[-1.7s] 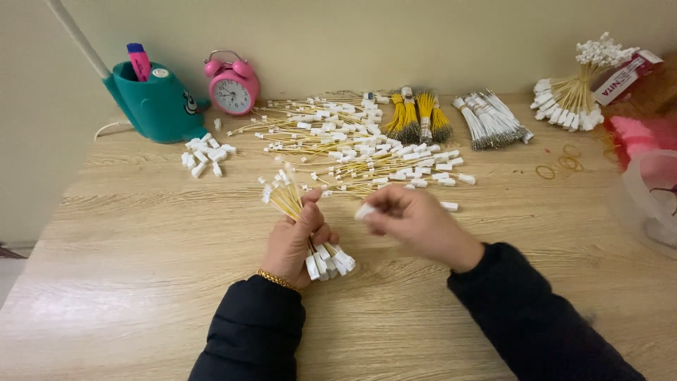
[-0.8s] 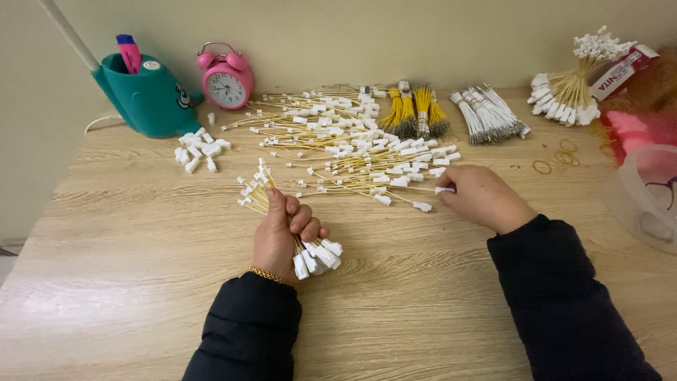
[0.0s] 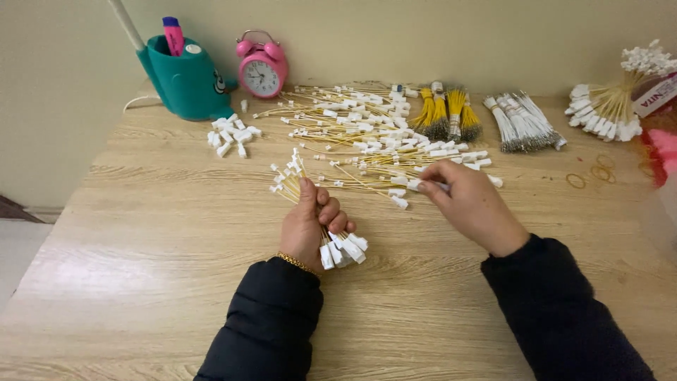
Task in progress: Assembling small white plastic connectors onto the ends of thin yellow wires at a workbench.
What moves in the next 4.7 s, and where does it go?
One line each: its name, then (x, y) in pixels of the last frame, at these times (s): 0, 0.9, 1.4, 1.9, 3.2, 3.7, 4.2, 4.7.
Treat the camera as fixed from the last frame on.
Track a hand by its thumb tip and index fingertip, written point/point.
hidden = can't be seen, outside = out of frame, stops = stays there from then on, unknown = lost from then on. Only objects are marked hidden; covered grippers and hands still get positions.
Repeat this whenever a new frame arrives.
right hand: (422, 189)/(419, 181) (402, 177)/(397, 170) (431, 182)/(427, 171) (436, 176)/(430, 159) (403, 198)/(397, 189) (397, 204)/(402, 206) (408, 191)/(408, 181) (410, 194)/(413, 183)

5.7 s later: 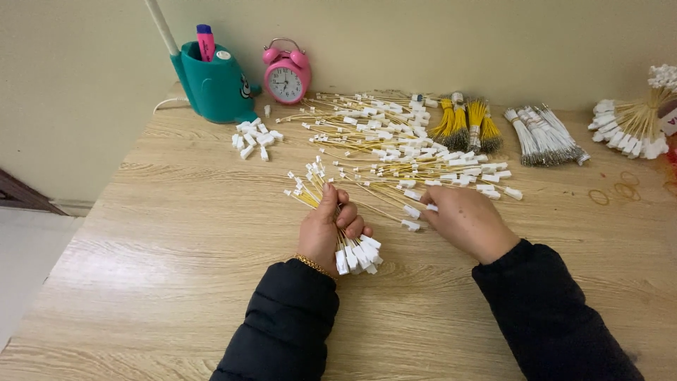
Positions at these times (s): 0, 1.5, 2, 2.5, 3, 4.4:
left hand: (325, 183)/(345, 198) (316, 181)/(337, 189) (343, 186)/(360, 192) (312, 183)/(336, 197) (315, 183)/(338, 198) (322, 182)/(344, 197)
right hand: (426, 216)/(427, 209) (399, 228)/(402, 210) (389, 240)/(383, 232) (435, 190)/(428, 182) (422, 194)/(418, 187) (464, 219)/(465, 216)

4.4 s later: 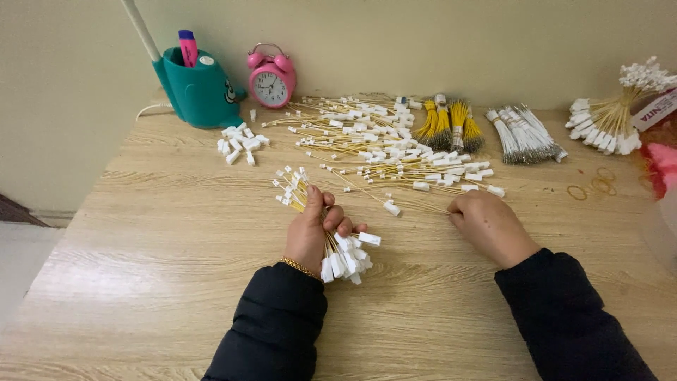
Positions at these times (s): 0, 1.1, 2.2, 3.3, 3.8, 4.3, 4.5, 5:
bunch of yellow wires with white connectors: (323, 226) (317, 224) (316, 224) (318, 227) (333, 232) (330, 232) (332, 231) (335, 235)
yellow wire with white connectors: (360, 188) (360, 188) (334, 215) hidden hidden hidden hidden hidden
yellow wire with white connectors: hidden hidden hidden (422, 189) (356, 222) (355, 227) (350, 233) hidden
yellow wire with white connectors: hidden hidden hidden hidden (380, 208) (378, 211) (374, 215) (356, 189)
left hand: (308, 185)/(331, 200) (308, 183)/(330, 198) (304, 190)/(328, 200) (309, 188)/(331, 196) (344, 193)/(352, 195) (334, 192)/(350, 202) stops
right hand: (449, 218)/(450, 215) (416, 193)/(413, 183) (384, 213)/(375, 202) (452, 207)/(452, 202) (380, 244)/(386, 238) (371, 248)/(379, 241) (381, 233)/(381, 224) (385, 193)/(381, 190)

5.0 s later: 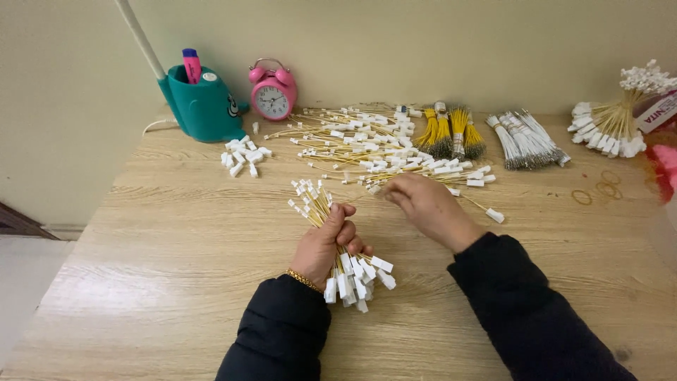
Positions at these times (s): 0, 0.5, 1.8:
bunch of yellow wires with white connectors: (337, 244) (333, 242) (364, 255)
left hand: (338, 202)/(355, 209) (340, 202)/(351, 203) (390, 240)/(392, 245)
right hand: (387, 201)/(382, 198) (373, 203)/(369, 199) (438, 211)/(394, 123)

